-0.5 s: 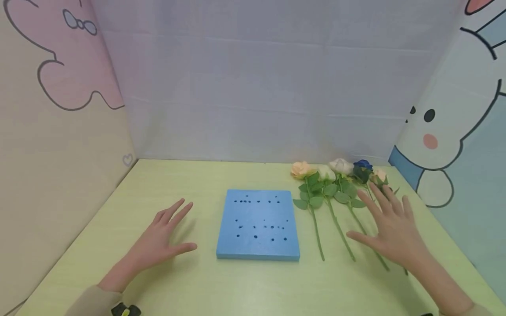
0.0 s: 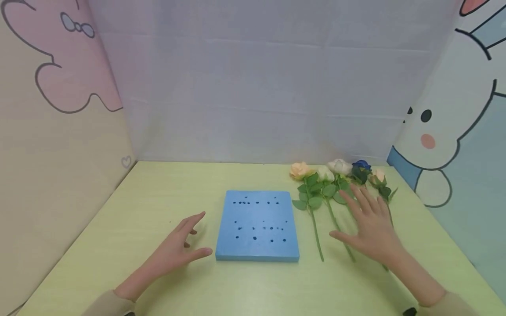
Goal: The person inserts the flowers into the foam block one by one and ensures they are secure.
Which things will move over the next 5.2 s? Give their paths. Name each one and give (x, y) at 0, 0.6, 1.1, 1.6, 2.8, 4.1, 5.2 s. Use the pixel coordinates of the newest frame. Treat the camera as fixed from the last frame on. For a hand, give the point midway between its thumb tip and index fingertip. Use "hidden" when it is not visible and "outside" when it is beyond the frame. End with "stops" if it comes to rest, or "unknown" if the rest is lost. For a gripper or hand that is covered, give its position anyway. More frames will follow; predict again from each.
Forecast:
large peach rose: (308, 199) (308, 199) (308, 199) (308, 199) (306, 200) (302, 161) (268, 140)
left hand: (208, 230) (219, 236) (223, 235) stops
right hand: (334, 212) (323, 211) (318, 212) (313, 214) (309, 218) (299, 185) (264, 165)

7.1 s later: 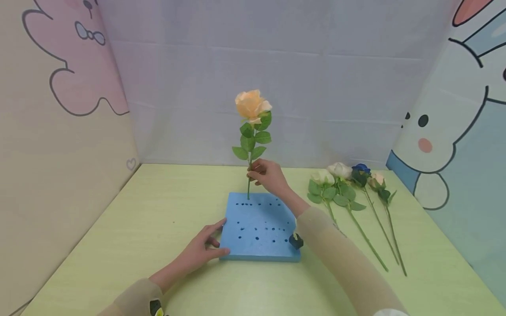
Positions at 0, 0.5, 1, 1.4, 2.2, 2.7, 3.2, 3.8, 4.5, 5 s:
right hand: (247, 173) (245, 174) (246, 179) (247, 181) (245, 182) (247, 180) (263, 176) (286, 178) (314, 186) (325, 194)

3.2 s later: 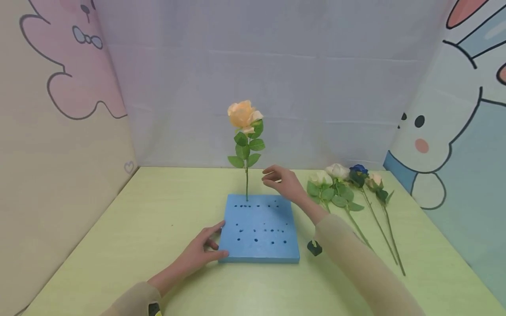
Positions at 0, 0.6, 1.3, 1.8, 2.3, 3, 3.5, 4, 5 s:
right hand: (261, 178) (284, 180) (312, 187) (323, 195) (328, 201) (328, 211) (329, 219) stops

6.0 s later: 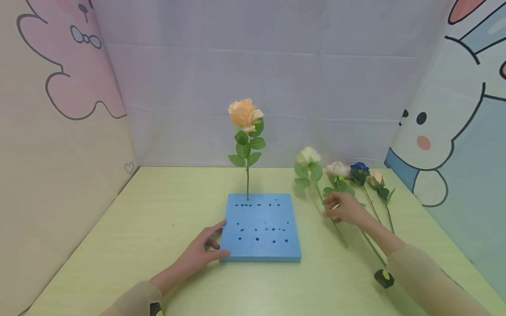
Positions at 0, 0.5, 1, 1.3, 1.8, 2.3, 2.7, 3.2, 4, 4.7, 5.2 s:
pale yellow-green rose: (318, 189) (312, 177) (310, 164) (308, 159) (300, 154) (295, 153) (289, 151) (285, 152) stops
right hand: (323, 209) (314, 200) (310, 188) (306, 184) (297, 177) (288, 172) (281, 170) (278, 171) (279, 174) stops

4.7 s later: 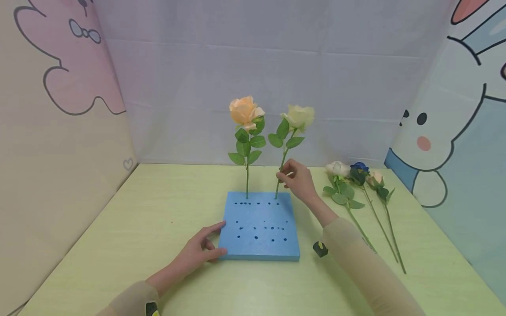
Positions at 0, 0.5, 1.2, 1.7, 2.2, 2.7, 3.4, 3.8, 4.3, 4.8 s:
right hand: (277, 174) (277, 174) (275, 176) (275, 175) (274, 175) (273, 176) (273, 177) (275, 177) (283, 178) (304, 180)

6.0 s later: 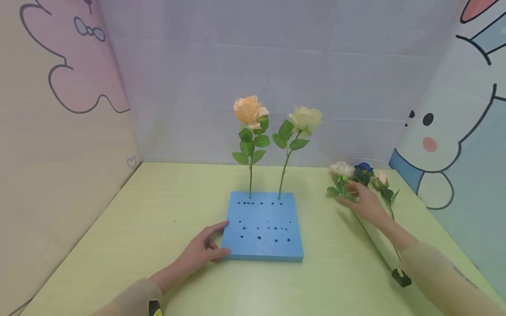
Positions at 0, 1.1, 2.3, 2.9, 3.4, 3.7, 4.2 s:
pinkish white rose: (349, 199) (349, 199) (347, 201) (340, 188) (340, 170) (344, 161) (352, 144)
right hand: (341, 192) (350, 209) (349, 211) (342, 200) (341, 188) (344, 180) (347, 171)

